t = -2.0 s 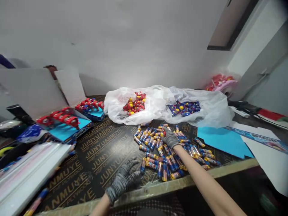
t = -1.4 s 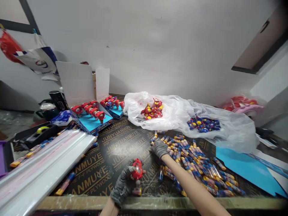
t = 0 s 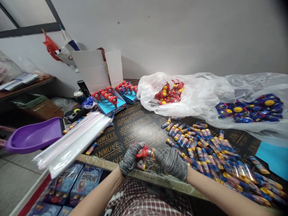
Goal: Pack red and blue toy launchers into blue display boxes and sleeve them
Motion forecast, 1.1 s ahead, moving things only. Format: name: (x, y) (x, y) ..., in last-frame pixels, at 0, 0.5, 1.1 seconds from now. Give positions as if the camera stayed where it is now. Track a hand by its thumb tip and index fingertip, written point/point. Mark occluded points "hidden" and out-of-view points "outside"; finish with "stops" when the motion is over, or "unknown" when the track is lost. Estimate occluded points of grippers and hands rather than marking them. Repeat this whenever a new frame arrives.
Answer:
red toy launcher: (143, 152) (137, 152) (138, 154)
small blue tube with yellow cap: (153, 154) (146, 154) (147, 156)
left hand: (143, 142)/(144, 148) (136, 142)/(136, 149) (139, 145)/(139, 150)
right hand: (154, 156)/(151, 151) (145, 157)/(147, 156) (145, 153)/(152, 162)

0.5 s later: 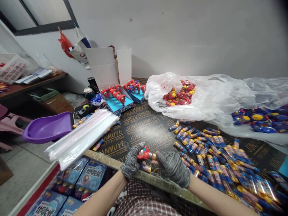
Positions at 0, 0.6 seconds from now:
left hand: (143, 143)/(144, 151) (148, 148)/(146, 152)
right hand: (153, 160)/(154, 159) (154, 156)/(160, 166)

